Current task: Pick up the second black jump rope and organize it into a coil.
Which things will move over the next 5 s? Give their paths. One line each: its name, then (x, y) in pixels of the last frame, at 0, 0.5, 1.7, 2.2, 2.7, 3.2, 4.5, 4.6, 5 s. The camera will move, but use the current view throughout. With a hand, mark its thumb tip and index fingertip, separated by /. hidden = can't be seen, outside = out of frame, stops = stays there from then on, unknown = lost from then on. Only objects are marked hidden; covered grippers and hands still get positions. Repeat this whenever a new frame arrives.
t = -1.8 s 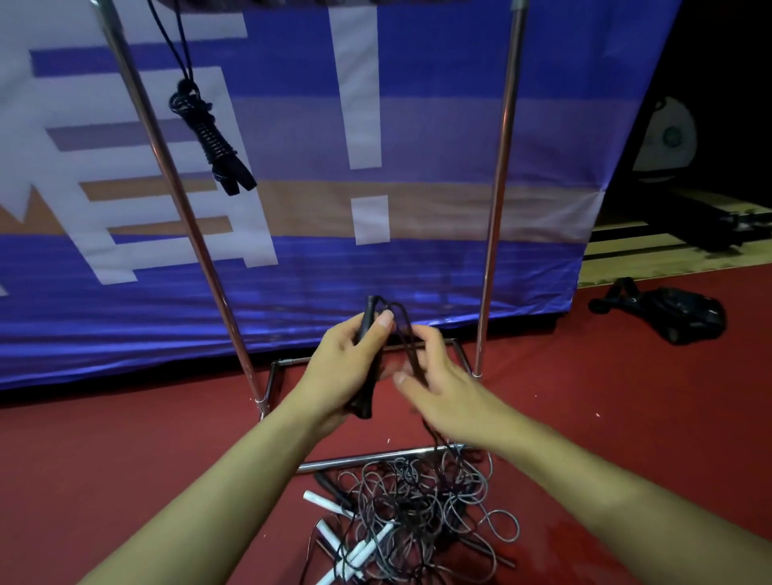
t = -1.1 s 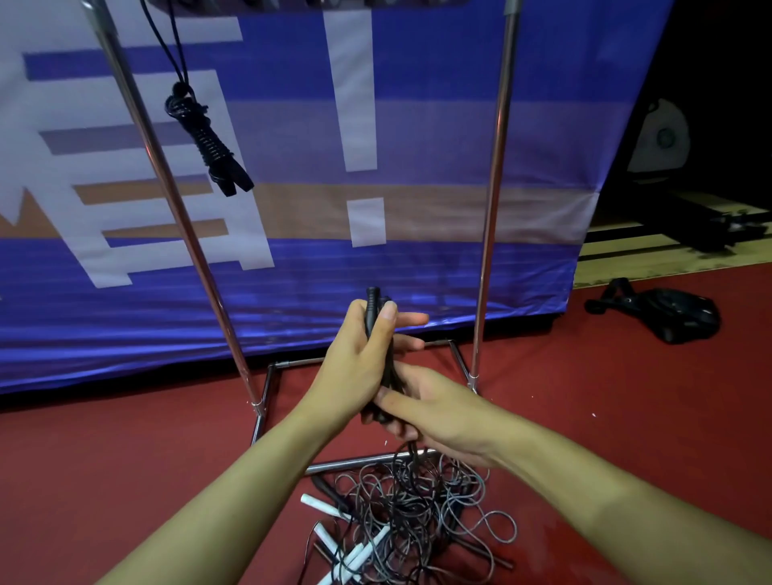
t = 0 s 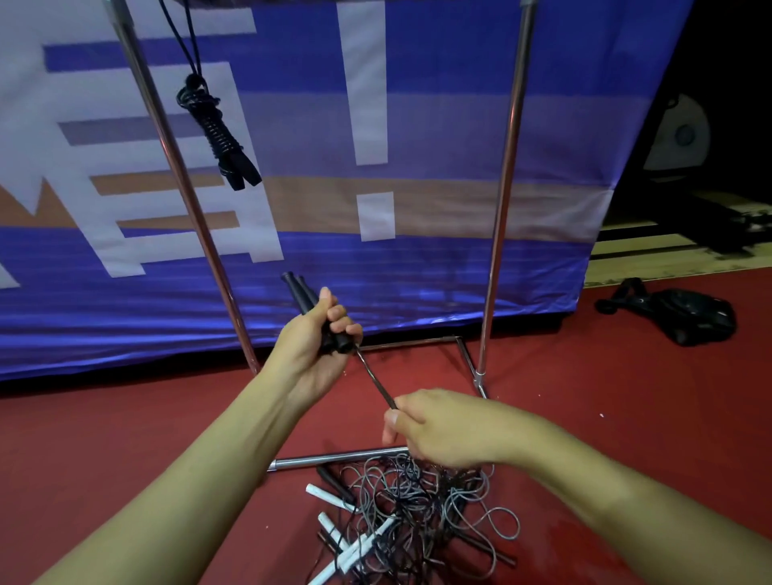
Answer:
black jump rope: (323, 318) (374, 342) (405, 381) (405, 376) (434, 361) (376, 325) (420, 366) (399, 336) (349, 321)
left hand: (330, 289)/(330, 304) (394, 346)/(381, 357) (432, 394)/(431, 411) (429, 402)/(412, 415) (447, 398)/(433, 403) (389, 333)/(370, 344) (431, 386)/(414, 406) (413, 345)/(396, 352) (359, 330)/(341, 338)
right hand: (385, 414)/(388, 442) (408, 382)/(432, 383) (424, 356)/(430, 360) (430, 344)/(442, 355) (446, 370)/(444, 371) (417, 367)/(425, 384) (434, 373)/(441, 393) (423, 370)/(434, 399) (411, 388)/(414, 397)

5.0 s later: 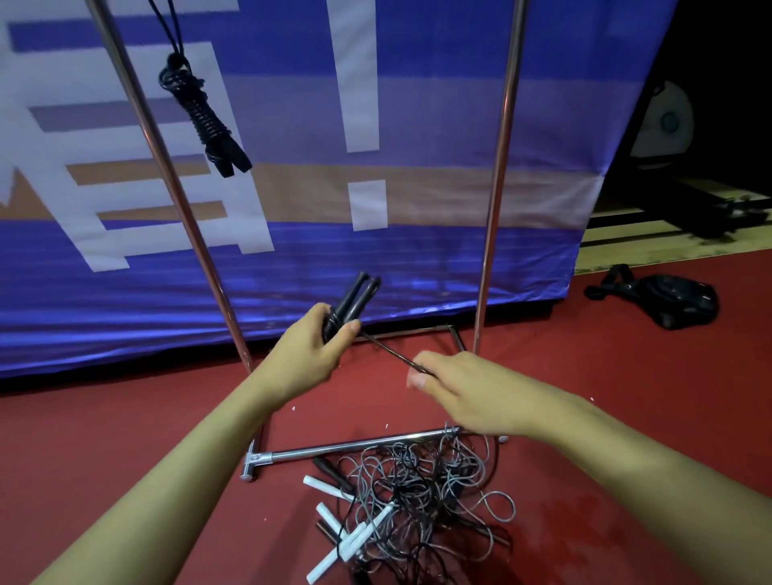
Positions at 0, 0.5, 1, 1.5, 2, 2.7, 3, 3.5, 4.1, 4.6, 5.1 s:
black jump rope: (346, 311) (373, 338) (420, 390) (428, 360) (374, 314) (380, 348) (389, 374) (420, 397) (382, 336) (373, 330) (394, 365)
left hand: (357, 320)/(338, 329) (383, 358)/(360, 346) (446, 414)/(398, 409) (427, 350)/(417, 385) (365, 302)/(368, 338) (389, 347)/(377, 362) (404, 380)/(381, 394) (444, 414)/(402, 418) (388, 333)/(399, 338) (386, 328)/(385, 340) (415, 385)/(419, 360)
right hand: (412, 378)/(415, 387) (426, 338)/(422, 334) (425, 317)/(433, 313) (434, 353)/(449, 367) (412, 363)/(412, 378) (412, 337)/(421, 352) (416, 375)/(414, 355) (437, 341)/(432, 348) (422, 356)/(426, 378) (416, 358)/(423, 345) (427, 332)/(438, 339)

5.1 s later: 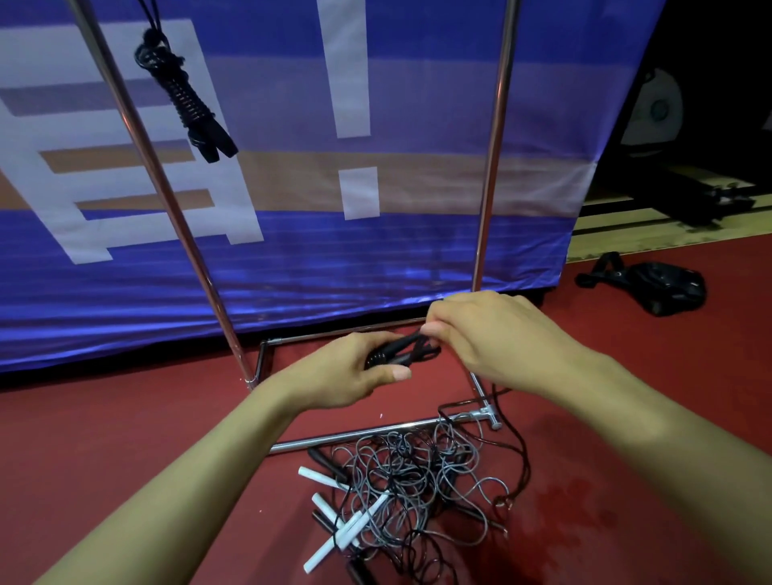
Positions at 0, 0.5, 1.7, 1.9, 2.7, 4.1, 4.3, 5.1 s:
black jump rope: (388, 355) (408, 397) (358, 323) (357, 317) (379, 361) (356, 326) (351, 320) (368, 348)
left hand: (410, 374)/(414, 349) (422, 399)/(415, 429) (361, 302)/(377, 309) (358, 298)/(363, 313) (403, 383)/(394, 371) (364, 314)/(381, 305) (358, 308)/(367, 297) (389, 359)/(397, 340)
right hand: (422, 320)/(433, 328) (429, 360)/(436, 364) (422, 355)/(422, 383) (414, 338)/(408, 361) (415, 349)/(414, 341) (423, 328)/(421, 350) (411, 338)/(424, 364) (409, 337)/(422, 332)

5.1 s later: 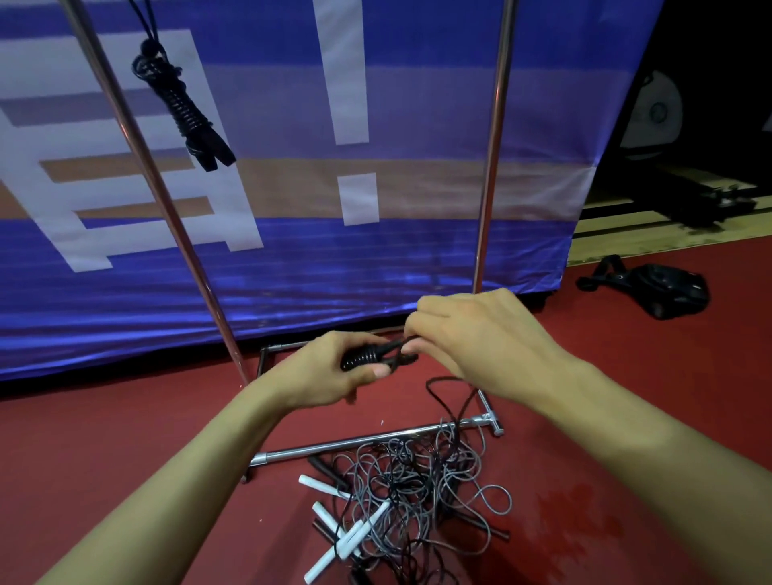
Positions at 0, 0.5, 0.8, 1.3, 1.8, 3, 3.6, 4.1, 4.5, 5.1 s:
black jump rope: (367, 357) (396, 386) (385, 369) (353, 347) (364, 345) (390, 392) (373, 365) (337, 342) (341, 340) (362, 338)
left hand: (387, 368)/(396, 348) (431, 401)/(412, 408) (408, 377)/(401, 350) (370, 329)/(377, 329) (380, 329)/(379, 330) (427, 412)/(399, 416) (398, 340)/(404, 324) (355, 309)/(363, 311) (353, 305)/(364, 322) (386, 332)/(380, 326)
right hand: (407, 346)/(421, 340) (418, 333)/(439, 323) (432, 332)/(444, 344) (409, 358)/(415, 358) (415, 371)/(403, 384) (413, 333)/(422, 328) (424, 326)/(426, 355) (418, 356)/(411, 356) (409, 354)/(414, 341) (415, 356)/(422, 334)

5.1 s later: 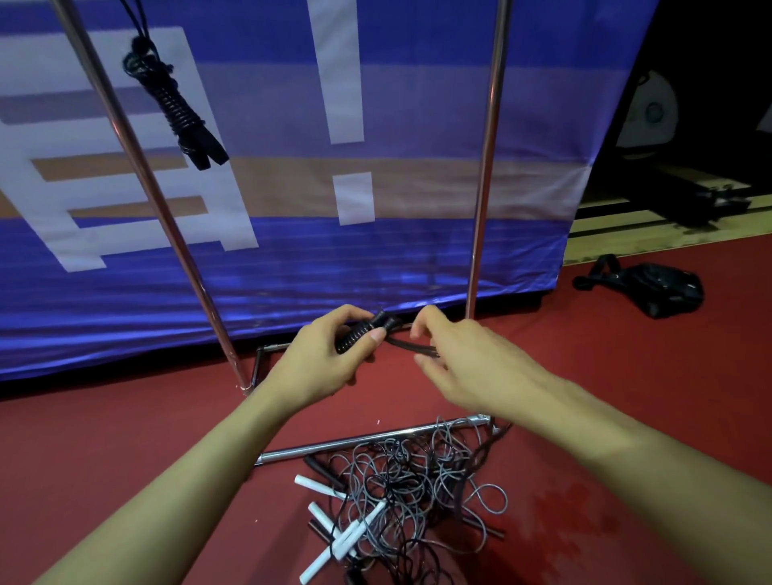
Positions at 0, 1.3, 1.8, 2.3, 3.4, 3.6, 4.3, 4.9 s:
black jump rope: (356, 338) (365, 364) (357, 350) (368, 341) (383, 374) (391, 382) (383, 360) (367, 381)
left hand: (379, 331)/(374, 325) (391, 336)/(385, 330) (383, 327)/(390, 323) (397, 342)/(384, 330) (421, 376)/(401, 367) (433, 389)/(408, 398) (417, 357)/(415, 327) (402, 344)/(418, 332)
right hand: (409, 356)/(415, 334) (408, 335)/(412, 333) (399, 357)/(408, 349) (406, 357)/(414, 357) (429, 325)/(394, 326) (431, 328)/(409, 298) (421, 353)/(432, 352) (413, 333)/(411, 369)

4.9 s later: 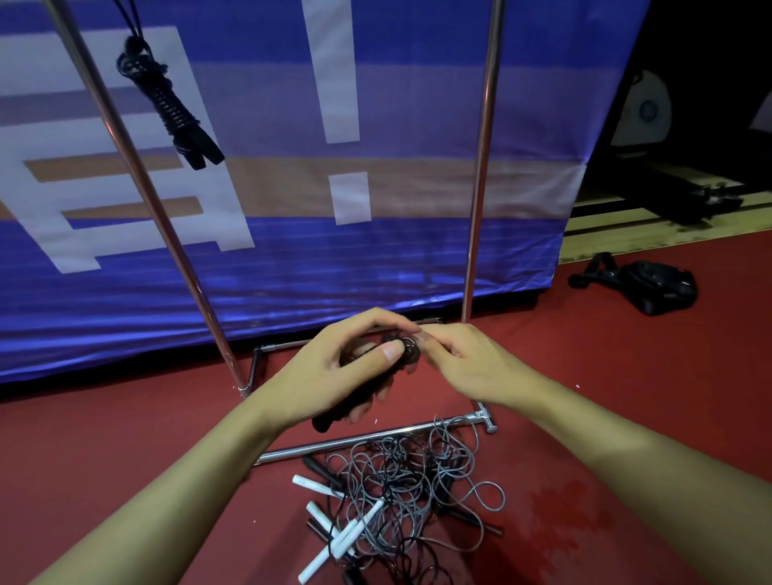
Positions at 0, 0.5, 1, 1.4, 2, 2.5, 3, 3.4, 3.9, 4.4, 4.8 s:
black jump rope: (364, 380) (370, 358) (351, 341) (362, 336) (341, 336) (327, 336) (220, 347) (269, 353) (324, 361) (339, 334) (372, 366)
left hand: (398, 343)/(414, 331) (402, 348)/(408, 328) (379, 333)/(373, 328) (395, 333)/(385, 323) (373, 329)/(355, 321) (353, 330)/(332, 324) (246, 336)/(225, 341) (307, 327)/(307, 335) (358, 312)/(368, 319) (368, 324)/(357, 321) (408, 383)/(397, 361)
right hand: (410, 331)/(408, 368) (408, 352)/(404, 360) (404, 358)/(400, 374) (437, 363)/(436, 364) (413, 351)/(410, 366) (407, 403)/(391, 395) (408, 398)/(388, 418) (389, 385)/(380, 368) (397, 364)/(368, 369) (393, 354)/(391, 368) (405, 361)/(404, 354)

